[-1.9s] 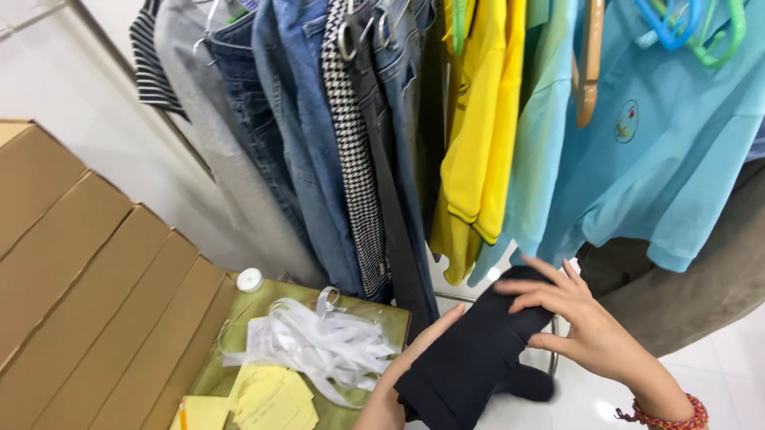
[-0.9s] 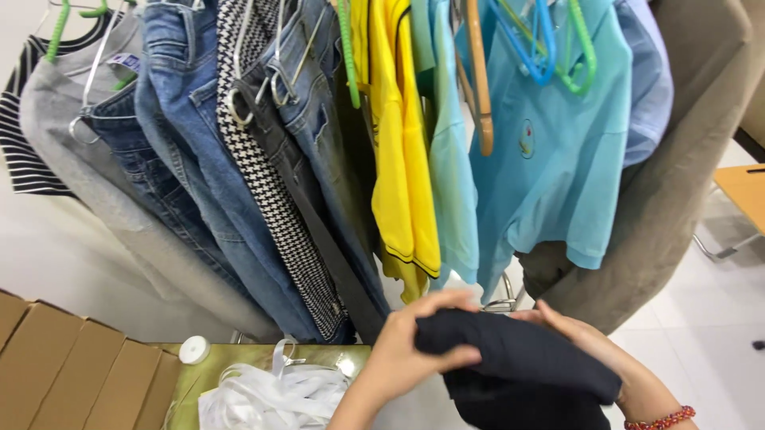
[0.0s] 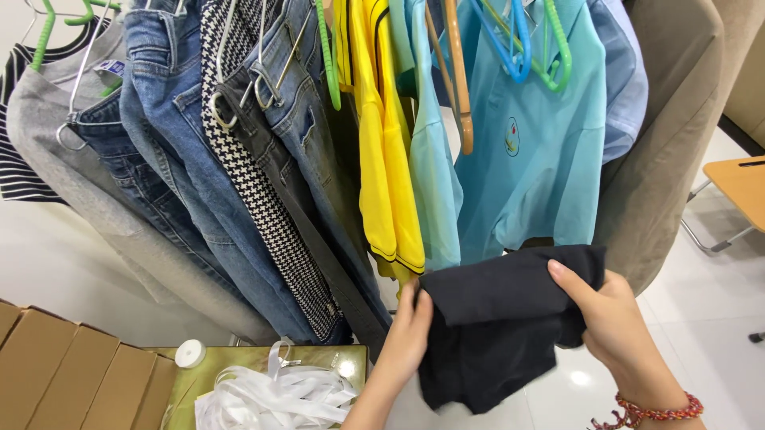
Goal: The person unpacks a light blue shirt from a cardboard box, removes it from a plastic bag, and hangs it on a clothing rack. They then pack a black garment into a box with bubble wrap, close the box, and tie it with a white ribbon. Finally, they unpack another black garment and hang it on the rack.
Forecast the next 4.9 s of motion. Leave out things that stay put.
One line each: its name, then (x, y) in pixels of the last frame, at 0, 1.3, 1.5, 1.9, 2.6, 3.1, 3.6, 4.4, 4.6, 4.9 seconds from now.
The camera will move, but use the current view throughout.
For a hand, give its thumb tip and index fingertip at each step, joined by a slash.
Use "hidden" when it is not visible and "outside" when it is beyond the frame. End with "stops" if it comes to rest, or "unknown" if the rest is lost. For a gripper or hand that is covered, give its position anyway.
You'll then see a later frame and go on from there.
black garment: (502, 320) (524, 337) (514, 329) (522, 333) (470, 271) (474, 275) (475, 275) (506, 323) (512, 328) (498, 341)
wooden hanger: (460, 74) (460, 74) (460, 74) (460, 74) (460, 74) (445, 0) outside (735, 198) outside (636, 216)
left hand: (424, 292)/(416, 272) (494, 330)/(479, 281) (470, 301)/(477, 295) (484, 330)/(486, 319) (457, 242)/(431, 276) (448, 263)/(467, 251) (463, 257)/(474, 248) (519, 252)/(526, 252) (532, 253)/(538, 255) (515, 254)/(526, 251)
right hand: (551, 266)/(541, 263) (561, 265)/(540, 287) (559, 268)/(537, 290) (574, 255)/(559, 267) (459, 49)/(477, 24) (431, 7)/outside (450, 5)/outside outside/(741, 256) outside/(707, 254) (696, 229)/(601, 247)

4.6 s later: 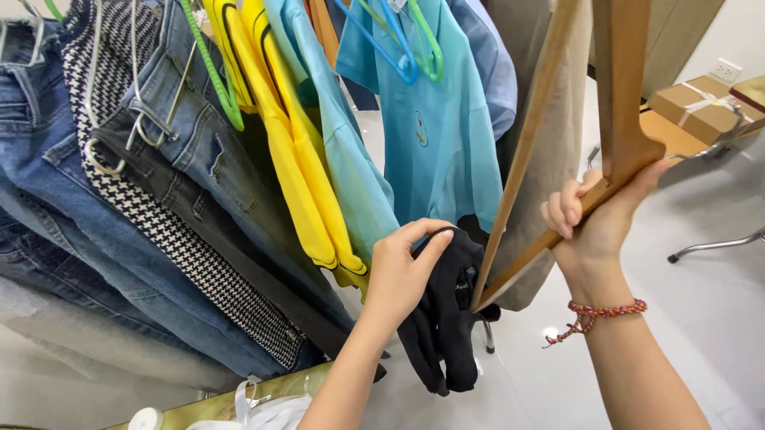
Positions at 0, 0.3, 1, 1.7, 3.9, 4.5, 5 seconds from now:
black garment: (445, 308) (434, 323) (419, 323) (456, 323) (464, 273) (366, 193) (358, 185)
wooden hanger: (622, 137) (532, 180) (489, 223) (527, 226) (518, 132) outside outside
left hand: (447, 234)/(455, 234) (432, 239)/(442, 233) (294, 267)/(302, 261) (311, 264)/(320, 259) (380, 229)/(389, 212) (380, 257)/(363, 214) (371, 271)/(369, 241)
right hand: (667, 171)/(583, 200) (573, 181)/(508, 213) (536, 206)/(527, 236) (572, 211)/(575, 221) (637, 285)/(594, 271) (309, 53)/(320, 64) (313, 62)/(322, 60)

